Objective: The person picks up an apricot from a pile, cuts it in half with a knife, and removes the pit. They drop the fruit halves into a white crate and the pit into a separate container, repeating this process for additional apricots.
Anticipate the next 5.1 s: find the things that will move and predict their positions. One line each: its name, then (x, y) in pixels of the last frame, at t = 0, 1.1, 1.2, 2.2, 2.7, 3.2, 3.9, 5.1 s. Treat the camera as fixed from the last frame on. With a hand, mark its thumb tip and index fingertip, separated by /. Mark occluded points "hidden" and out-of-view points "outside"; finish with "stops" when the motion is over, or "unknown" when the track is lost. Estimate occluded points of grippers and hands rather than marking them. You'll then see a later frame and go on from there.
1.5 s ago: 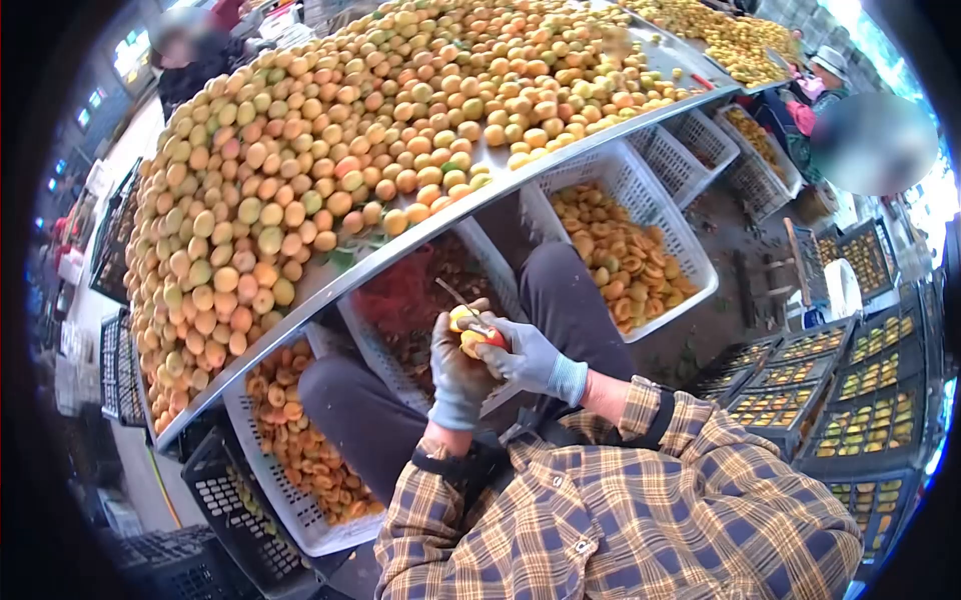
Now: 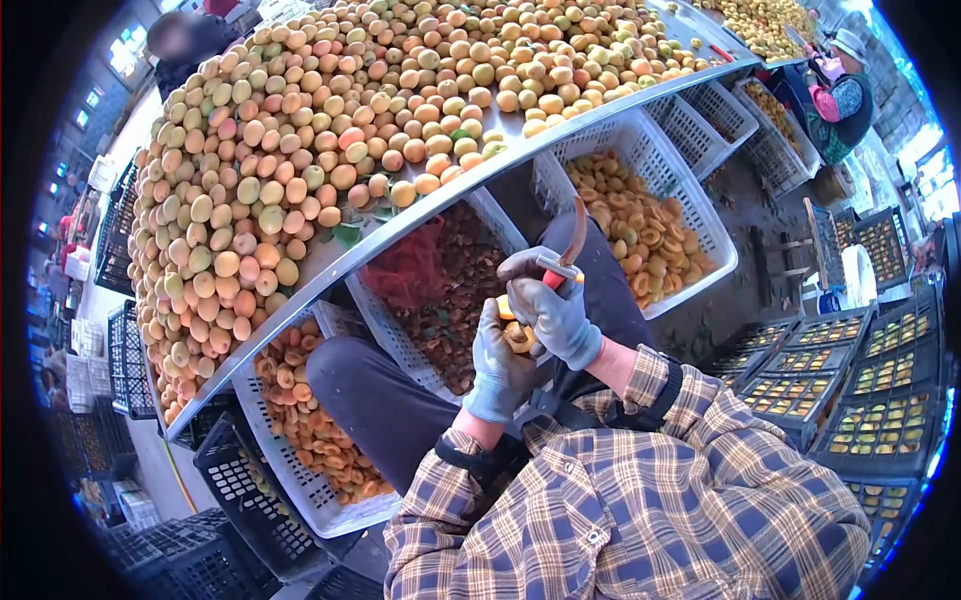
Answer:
red-handled curved knife: (566, 262) (484, 327) (473, 329) (502, 252) (519, 280) (523, 316) (517, 316) (499, 300)
yellow apricot: (514, 322) (472, 305) (471, 305) hidden hidden hidden hidden hidden
yellow-orange apricot: (402, 193) (402, 193) (402, 193) (404, 187) (460, 272) (481, 291) (471, 289) (483, 291)
left hand: (488, 300)/(516, 295) (479, 319)/(477, 297) (482, 319)/(470, 298) (411, 194)/(400, 172) (450, 283)/(447, 250) (492, 309)/(469, 268) (471, 299)/(458, 277) (465, 293)/(478, 278)
right hand: (518, 287)/(506, 276) (495, 341)/(480, 312) (494, 337)/(482, 310) (504, 277)/(498, 255) (524, 296)/(518, 299) (525, 337)/(532, 333) (521, 333)/(530, 327) (505, 318)/(514, 317)

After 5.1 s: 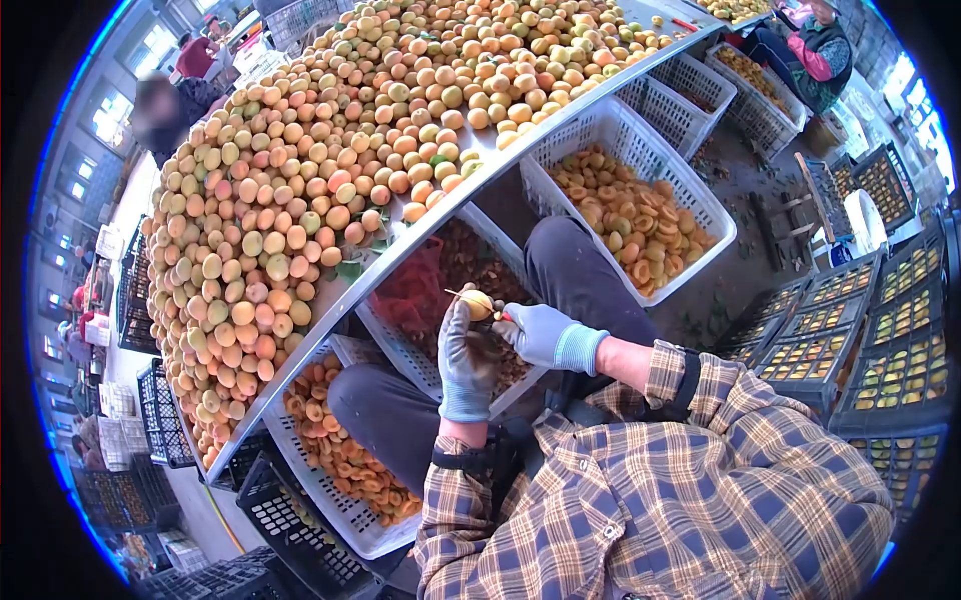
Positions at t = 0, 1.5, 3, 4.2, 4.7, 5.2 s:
red-handled curved knife: (491, 310) (495, 315) (483, 305) (471, 299) (512, 282) (484, 321)
yellow-orange apricot: (475, 304) (472, 305) (473, 313) (456, 313) (472, 309) (495, 323)
left hand: (457, 309)/(468, 293) (456, 303)/(476, 299) (456, 318)/(477, 304) (447, 316)/(460, 306) (450, 316)/(474, 295) (487, 316)/(503, 310)
right hand: (498, 326)/(509, 324) (499, 331)/(507, 327) (485, 326)/(494, 317) (467, 312)/(472, 319) (496, 302)/(489, 288) (502, 337)/(492, 304)

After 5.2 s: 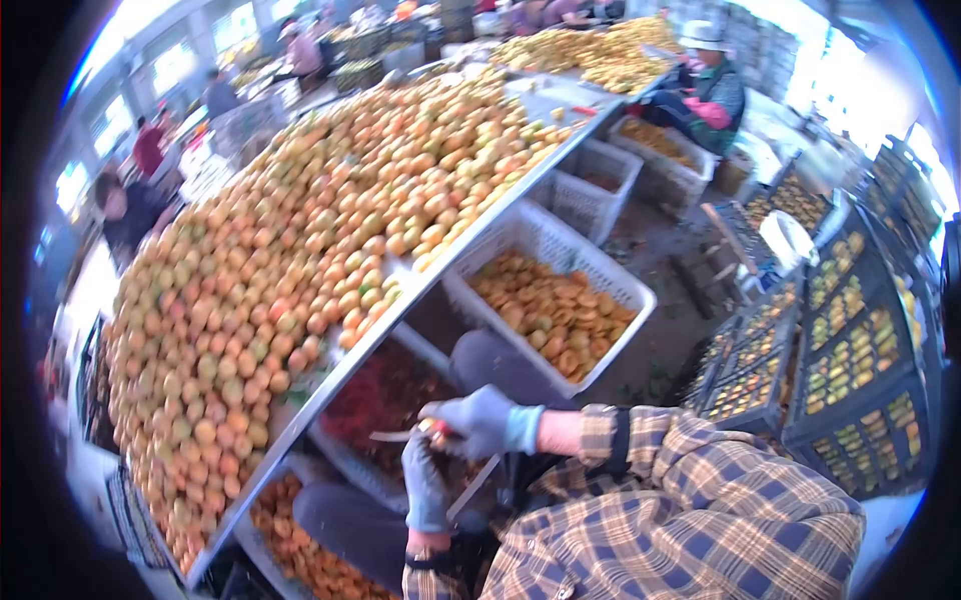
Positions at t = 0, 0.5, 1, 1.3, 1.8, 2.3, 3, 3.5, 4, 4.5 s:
red-handled curved knife: (420, 432) (406, 433) (406, 399) (423, 398) (430, 409) (438, 388) (460, 352) (464, 390) (476, 340) (440, 382)
yellow-orange apricot: (431, 432) (423, 423) (415, 415) (411, 430) (412, 429) (409, 429) (454, 445) (459, 448) stops
left hand: (424, 427)/(437, 420) (435, 415)/(461, 401) (427, 410)/(452, 388) (380, 427)/(405, 412) (388, 428)/(409, 409) (403, 429)/(382, 411) (419, 427)/(457, 421) (430, 429)/(465, 427) (427, 427)/(466, 447) (455, 426)/(465, 422)
right hand: (438, 443)/(425, 417) (420, 443)/(431, 434) (410, 413)/(419, 415) (424, 416)/(415, 428) (421, 421)/(414, 412) (427, 417)/(416, 414) (428, 373)/(417, 383) (426, 400)/(425, 412) (454, 342)/(450, 367) (412, 400)/(409, 399)

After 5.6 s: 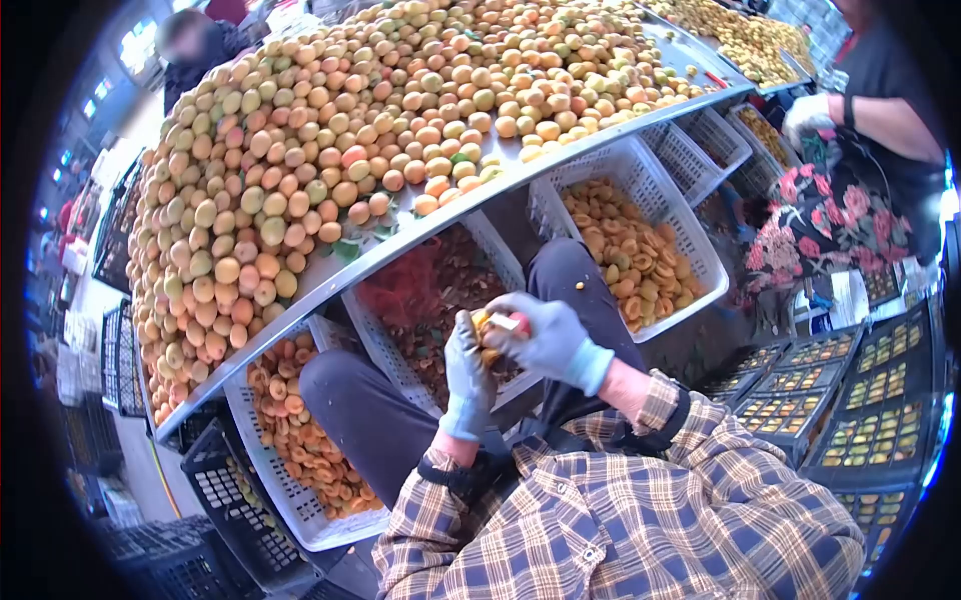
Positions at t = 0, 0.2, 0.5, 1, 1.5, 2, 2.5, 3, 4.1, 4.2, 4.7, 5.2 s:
red-handled curved knife: (508, 322) (484, 329) (501, 301) (558, 306) (489, 260) (486, 249) (510, 262) (530, 297) (519, 314) (515, 321) (505, 322) (500, 316)
yellow-orange apricot: (483, 330) (484, 343) (435, 347) (263, 459) hidden hidden hidden hidden hidden hidden hidden hidden
orange apricot: (378, 204) (378, 204) (378, 204) (378, 204) (378, 204) (377, 196) (451, 278) (486, 289) (498, 288) (497, 292) (491, 292) (499, 295)
left hand: (458, 315)/(491, 315) (469, 325)/(486, 318) (421, 337)/(427, 318) (257, 456)/(253, 447) (327, 270)/(327, 258) (384, 207)/(376, 185) (448, 280)/(444, 254) (488, 298)/(492, 269) (483, 285)/(504, 274) (480, 287)/(509, 280) (476, 288)/(503, 283) (479, 290)/(511, 288)
right hand: (495, 325)/(499, 309) (490, 335)/(500, 314) (503, 315)/(517, 303) (557, 307)/(563, 299) (488, 269)/(480, 283) (495, 259)/(481, 269) (508, 284)/(498, 289) (532, 313)/(519, 329) (513, 323)/(516, 338) (512, 326)/(513, 340) (505, 326)/(507, 339) (504, 324)/(510, 337)

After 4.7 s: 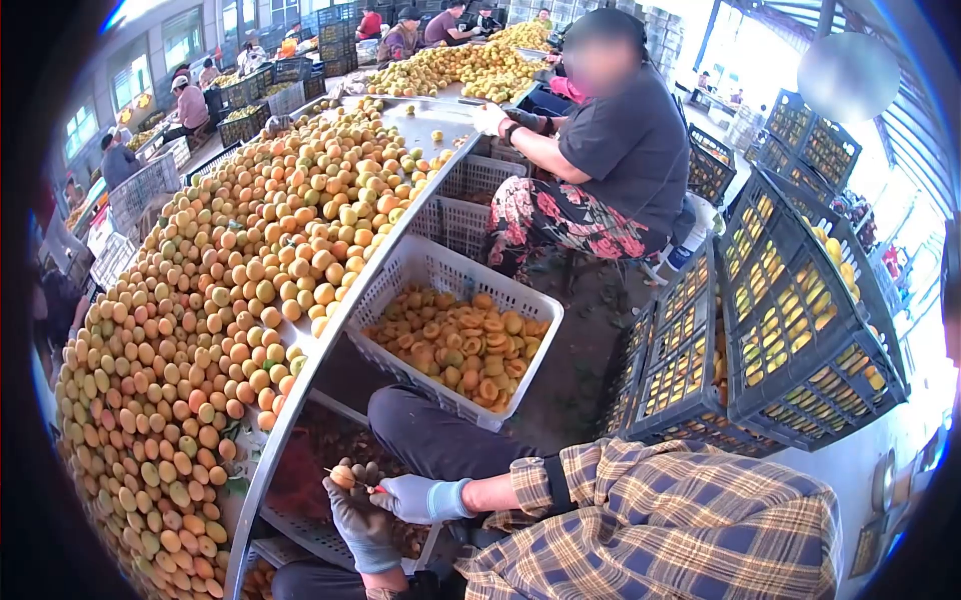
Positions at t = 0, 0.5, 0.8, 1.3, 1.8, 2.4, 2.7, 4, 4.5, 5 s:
red-handled curved knife: (371, 489) (365, 486) (369, 469) (355, 468) (354, 455) (333, 477) (346, 455) (357, 475) (366, 497) (372, 489)
orange apricot: (342, 475) (347, 476) (336, 477) (361, 477) (355, 489) (351, 491) (336, 511) hidden hidden hidden
pinkish-orange apricot: (227, 449) (227, 449) (227, 449) (227, 449) (227, 449) (227, 449) (227, 449) (328, 492) (332, 499) (350, 487)
left hand: (329, 480)/(347, 463) (329, 483)/(353, 465) (315, 485)/(342, 465) (338, 478)/(358, 468) (323, 486)/(339, 471) (339, 487)/(356, 476) (304, 507)/(322, 486) (311, 498)/(317, 477) (325, 504)/(324, 482) (338, 503)/(344, 484)
right hand: (371, 494)/(384, 499) (369, 492)/(386, 495) (365, 492)/(367, 472) (364, 492)/(350, 461) (347, 484)/(335, 456) (358, 492)/(345, 472) (356, 474)/(351, 461) (363, 488)/(366, 490) (375, 510)/(386, 503) (379, 505)/(384, 502)

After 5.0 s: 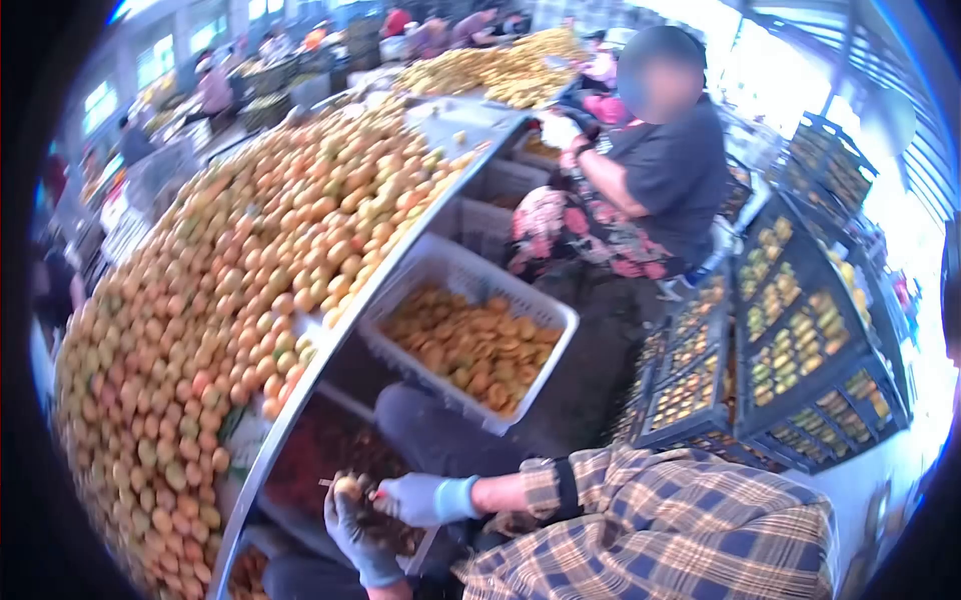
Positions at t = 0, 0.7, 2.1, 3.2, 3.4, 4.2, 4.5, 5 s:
red-handled curved knife: (369, 492) (360, 498) (357, 499) (357, 473) (350, 479) (357, 505) (366, 481) (347, 483)
pinkish-orange apricot: (348, 489) (348, 497) (341, 494) (342, 497) (353, 495) (369, 514) (369, 499) (342, 512)
left hand: (335, 505)/(342, 486) (332, 501)/(349, 485) (331, 503)/(335, 478) (327, 502)/(337, 482) (344, 502)/(349, 482) (362, 509)/(373, 501) (352, 498)/(367, 480) (321, 508)/(333, 485)
right hand: (376, 508)/(382, 506) (370, 510)/(383, 506) (367, 509)/(374, 509) (351, 497)/(359, 480) (355, 502)/(349, 482) (377, 521)/(362, 498) (363, 489)/(363, 481) (347, 500)/(329, 491)

